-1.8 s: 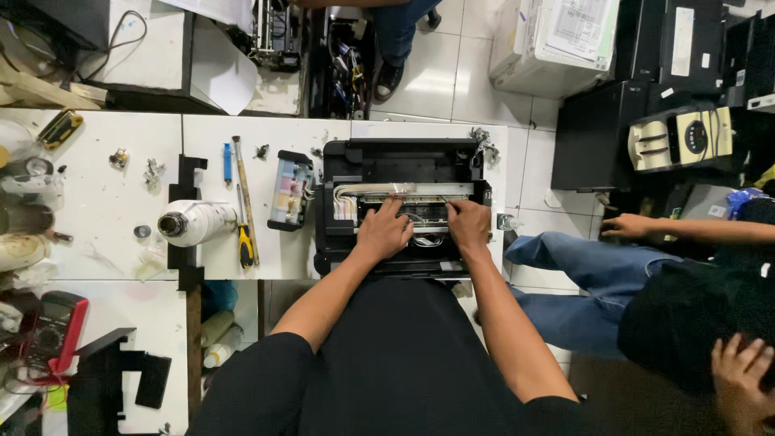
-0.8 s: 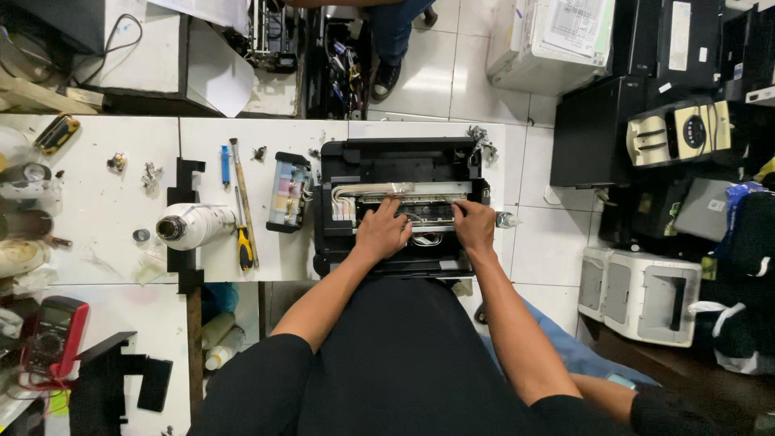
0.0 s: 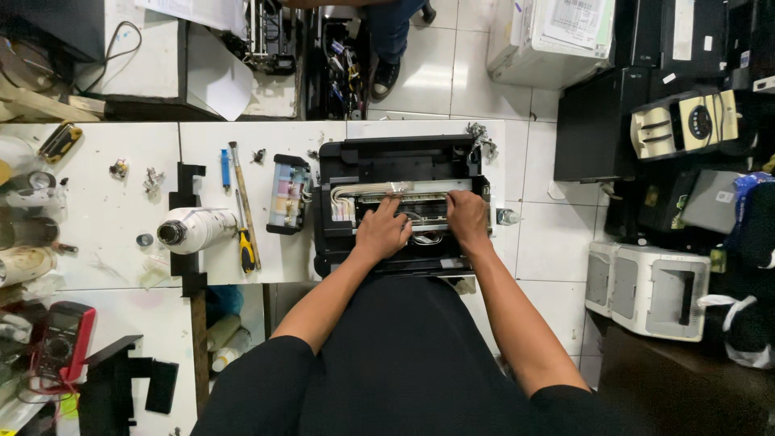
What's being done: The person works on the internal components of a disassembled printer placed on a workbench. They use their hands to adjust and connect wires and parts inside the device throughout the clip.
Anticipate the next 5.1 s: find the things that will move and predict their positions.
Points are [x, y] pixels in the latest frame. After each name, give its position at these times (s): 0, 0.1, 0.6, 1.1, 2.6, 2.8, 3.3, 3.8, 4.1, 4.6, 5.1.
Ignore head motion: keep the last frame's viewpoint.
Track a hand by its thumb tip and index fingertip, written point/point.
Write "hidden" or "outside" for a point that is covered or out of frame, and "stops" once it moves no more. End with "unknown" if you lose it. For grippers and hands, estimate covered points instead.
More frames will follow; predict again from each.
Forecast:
metal tweezers: [448, 197] [449, 198] [453, 201] [438, 201] [431, 204] [432, 202] [421, 200] [438, 199] [429, 199] [430, 194] [462, 186]
right hand: [446, 197]/[446, 197] [447, 197]/[447, 198] [450, 198]/[451, 198] [436, 199]/[436, 198] [429, 204]/[430, 203] [430, 202]/[430, 202] [430, 206]/[431, 206] [438, 202]/[439, 200] [432, 200]/[432, 199] [432, 193]/[432, 194] [464, 183]/[462, 181]

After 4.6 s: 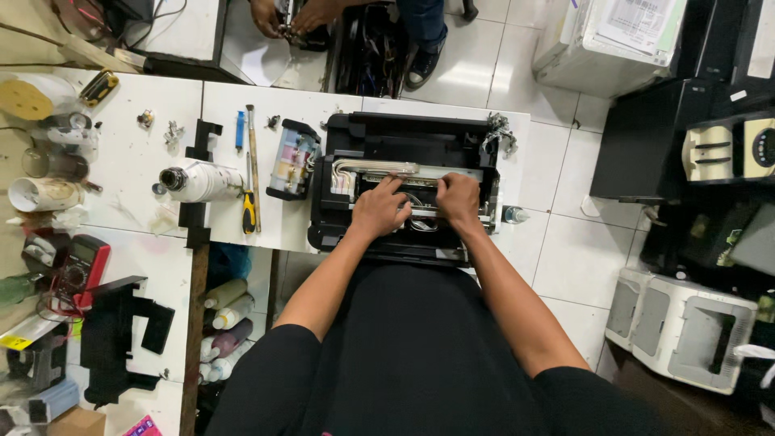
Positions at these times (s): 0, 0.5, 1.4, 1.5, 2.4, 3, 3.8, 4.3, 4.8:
metal tweezers: [437, 180] [468, 174] [501, 149] [480, 157] [442, 180] [441, 187] [431, 186] stops
right hand: [439, 179]/[439, 181] [470, 171]/[468, 168] [507, 157]/[504, 149] [488, 163]/[486, 154] [442, 179]/[441, 176] [444, 193]/[451, 197] [430, 192]/[442, 203] stops

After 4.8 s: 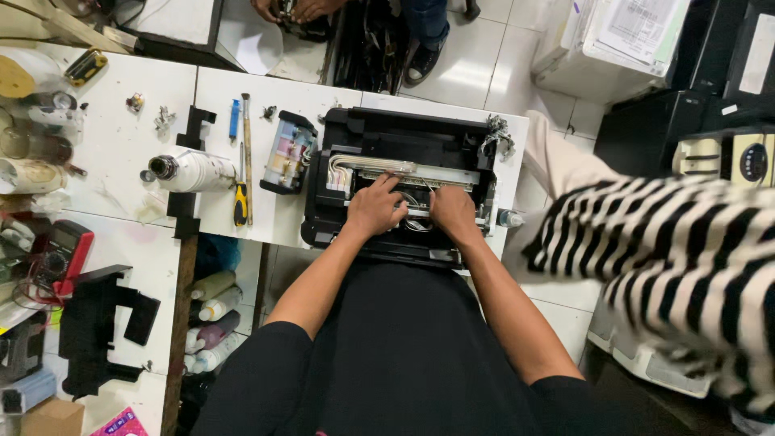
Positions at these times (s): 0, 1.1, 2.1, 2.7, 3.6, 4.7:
metal tweezers: [430, 188] [429, 190] [431, 187] [427, 186] [516, 148] [409, 188]
left hand: [405, 204]/[398, 204] [405, 203]/[400, 202] [406, 203]/[398, 201] [406, 203]/[397, 202] [406, 204]/[399, 203] [408, 220]/[402, 208]
right hand: [431, 193]/[440, 204] [427, 193]/[436, 205] [433, 197]/[437, 204] [426, 194]/[432, 204] [518, 158]/[516, 168] [413, 194]/[414, 192]

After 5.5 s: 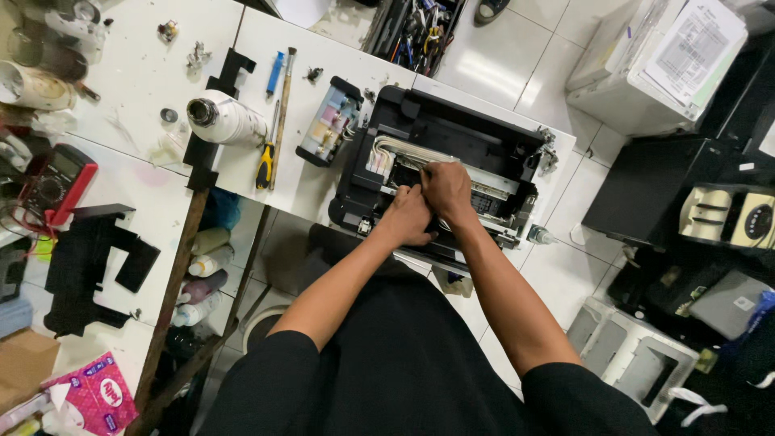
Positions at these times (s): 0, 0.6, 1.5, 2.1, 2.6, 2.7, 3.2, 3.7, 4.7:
metal tweezers: [423, 172] [455, 174] [515, 178] [560, 161] [547, 167] [545, 165] [555, 169] stops
left hand: [430, 236]/[418, 219] [426, 242]/[418, 224] [415, 224]/[432, 191] [429, 229]/[442, 189] [430, 230]/[438, 191] stops
right hand: [423, 172]/[424, 175] [420, 174]/[423, 175] [519, 190]/[521, 186] [565, 173]/[570, 170] [548, 171]/[552, 164] [545, 172]/[549, 164] [554, 171]/[554, 166] [557, 167]/[556, 165] [557, 176]/[561, 172]

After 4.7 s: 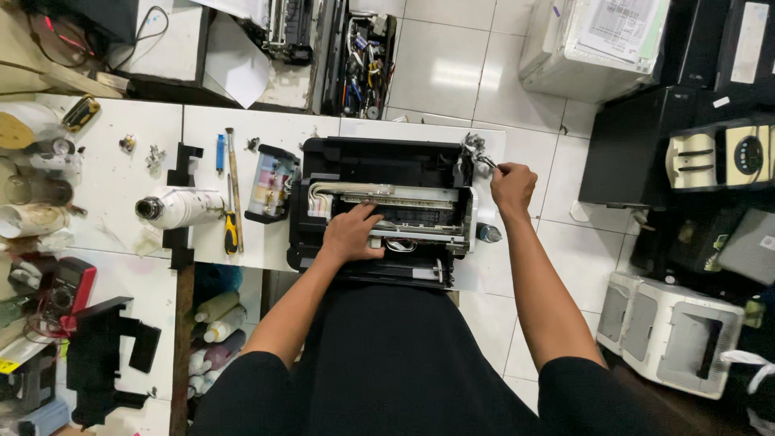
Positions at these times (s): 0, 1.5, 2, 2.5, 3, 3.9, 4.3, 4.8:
metal tweezers: [490, 163] [384, 212] stops
left hand: [386, 251]/[381, 219] [388, 258]/[384, 224] [386, 258]/[382, 225] [379, 257]/[375, 229] [382, 257]/[375, 230] [378, 256]/[365, 221] stops
right hand: [496, 171]/[499, 166] [386, 217]/[391, 215] [383, 214]/[386, 212] stops

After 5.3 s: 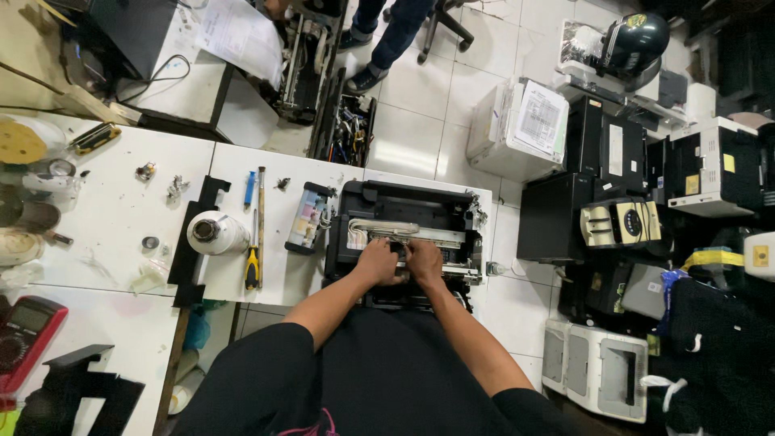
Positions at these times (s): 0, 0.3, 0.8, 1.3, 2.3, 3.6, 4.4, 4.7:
metal tweezers: [406, 246] [406, 246] [409, 246] [408, 246] [408, 248] [454, 247] [401, 241] [400, 241]
right hand: [405, 247]/[406, 248] [407, 248]/[406, 246] [408, 246]/[408, 243] [408, 246]/[407, 244] [409, 251]/[408, 248] [456, 252]/[457, 247] [401, 245]/[401, 241] [401, 245]/[399, 243]

